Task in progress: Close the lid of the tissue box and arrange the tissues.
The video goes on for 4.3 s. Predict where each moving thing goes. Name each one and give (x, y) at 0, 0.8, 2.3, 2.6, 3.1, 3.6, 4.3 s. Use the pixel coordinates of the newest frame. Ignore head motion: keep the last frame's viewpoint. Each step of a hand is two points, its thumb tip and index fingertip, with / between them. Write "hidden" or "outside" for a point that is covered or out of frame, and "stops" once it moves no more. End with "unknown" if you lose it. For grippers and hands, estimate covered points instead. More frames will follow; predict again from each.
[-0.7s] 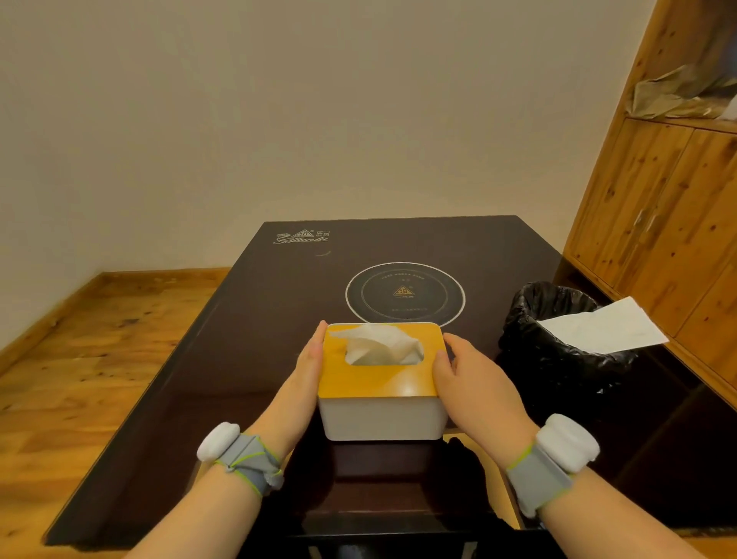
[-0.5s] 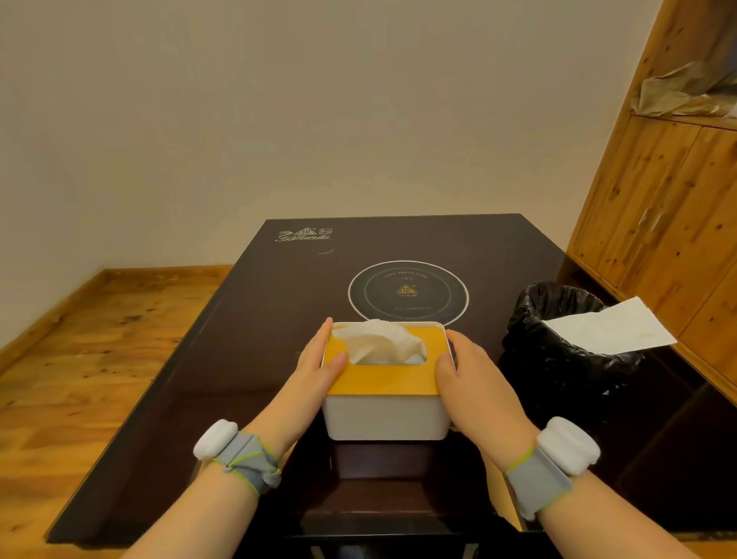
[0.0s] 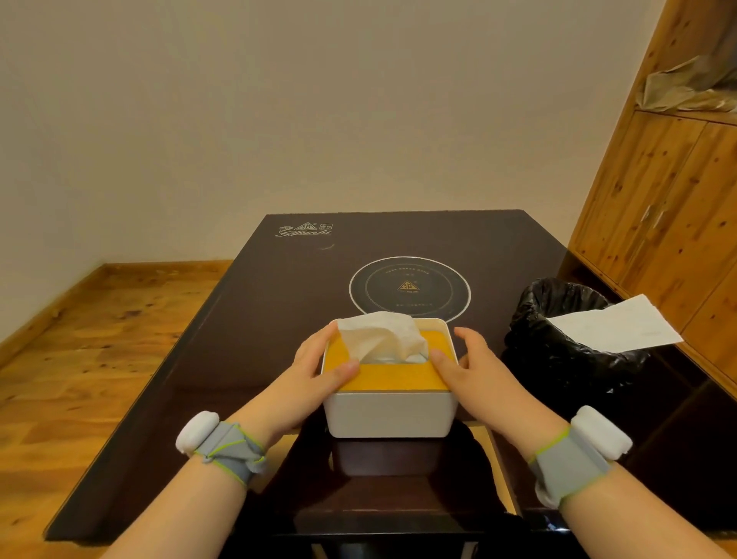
left hand: (358, 359)/(345, 317) (370, 395)/(377, 337) (376, 385)/(372, 322) (376, 380)/(368, 317) (376, 387)/(372, 321) (376, 387)/(375, 323) (355, 414)/(335, 327)
right hand: (430, 348)/(443, 329) (391, 392)/(406, 377) (403, 327)/(410, 332) (392, 329)/(396, 313) (399, 361)/(387, 341) (421, 342)/(421, 340) (427, 387)/(430, 335)

